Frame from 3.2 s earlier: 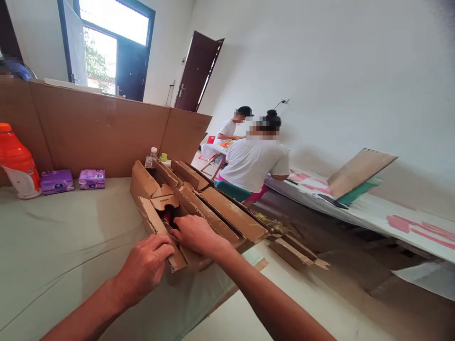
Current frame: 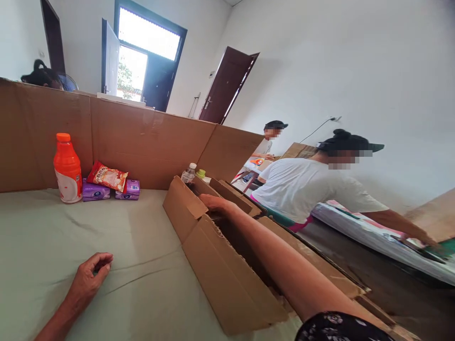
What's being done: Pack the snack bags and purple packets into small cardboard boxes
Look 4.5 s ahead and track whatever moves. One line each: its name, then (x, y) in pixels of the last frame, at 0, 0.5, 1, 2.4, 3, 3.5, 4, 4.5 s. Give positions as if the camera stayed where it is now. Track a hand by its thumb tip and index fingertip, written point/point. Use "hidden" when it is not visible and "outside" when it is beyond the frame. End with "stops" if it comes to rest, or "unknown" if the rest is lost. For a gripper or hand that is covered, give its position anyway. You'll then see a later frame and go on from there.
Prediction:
long red and beige snack bag: hidden hidden hidden (112, 216) (82, 206) (83, 211) (85, 204) (88, 196)
left hand: (112, 265)/(113, 260) (110, 266)/(113, 262) (108, 266)/(112, 262) (81, 248)/(78, 239) (88, 248)/(82, 240) (92, 247)/(88, 241) (96, 250)/(94, 245) (92, 244)/(89, 239)

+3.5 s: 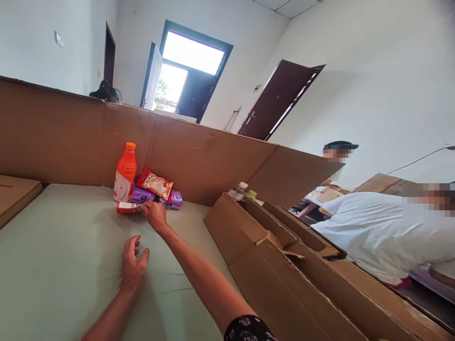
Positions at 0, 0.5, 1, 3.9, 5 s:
long red and beige snack bag: (134, 207) (138, 200) (143, 194) stops
small cardboard box: (237, 227) (237, 227) (237, 227) (237, 227) (204, 297)
left hand: (145, 242)/(140, 236) (148, 246)/(144, 240) (145, 239)/(141, 234) (100, 258)/(94, 241) outside/(160, 262)

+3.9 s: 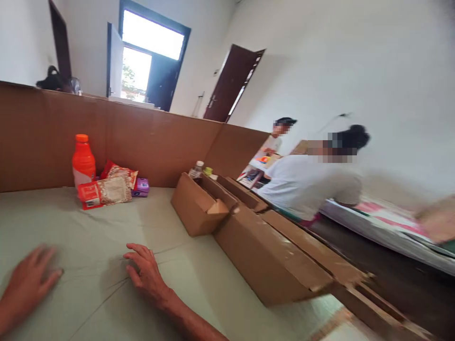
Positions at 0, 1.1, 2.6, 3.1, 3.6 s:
small cardboard box: (267, 258) (267, 258) (267, 258) (267, 258) (252, 267)
small cardboard box: (200, 204) (168, 274) hidden hidden hidden
left hand: (59, 265)/(55, 249) (147, 324)/(116, 253) unknown
right hand: (134, 268)/(125, 259) (229, 292)/(231, 247) unknown

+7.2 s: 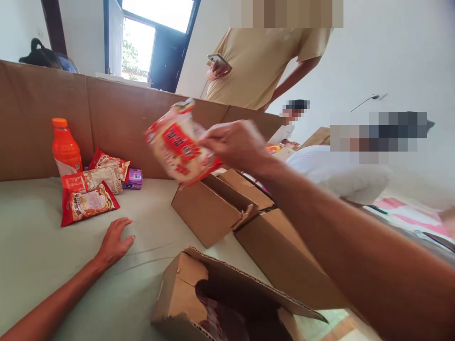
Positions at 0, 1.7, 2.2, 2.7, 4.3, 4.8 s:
rice cracker bag: (182, 144) (127, 190) stops
small cardboard box: (291, 260) (291, 260) (291, 260) (291, 260) (321, 255) (321, 265)
left hand: (135, 235)/(133, 223) (156, 236)/(154, 227) (155, 236)/(154, 228) (154, 239)/(151, 230) unknown

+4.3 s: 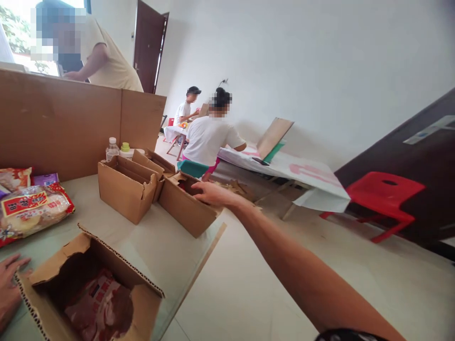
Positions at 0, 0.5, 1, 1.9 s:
red snack bag with clear window: (186, 186) (187, 184) (184, 152) outside
right hand: (191, 195)/(189, 192) (186, 197)/(188, 195) (193, 156)/(191, 169) (1, 177)/outside

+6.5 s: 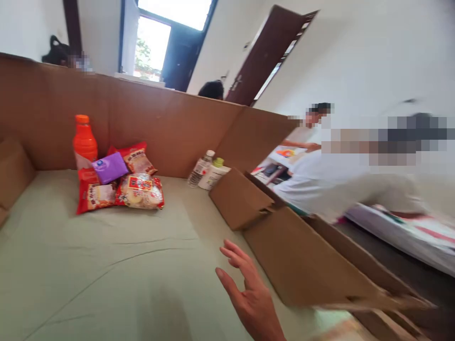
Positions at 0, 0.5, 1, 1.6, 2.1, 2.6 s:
small cardboard box: (313, 263) (235, 278) (129, 298) (83, 261) (17, 185) (55, 167)

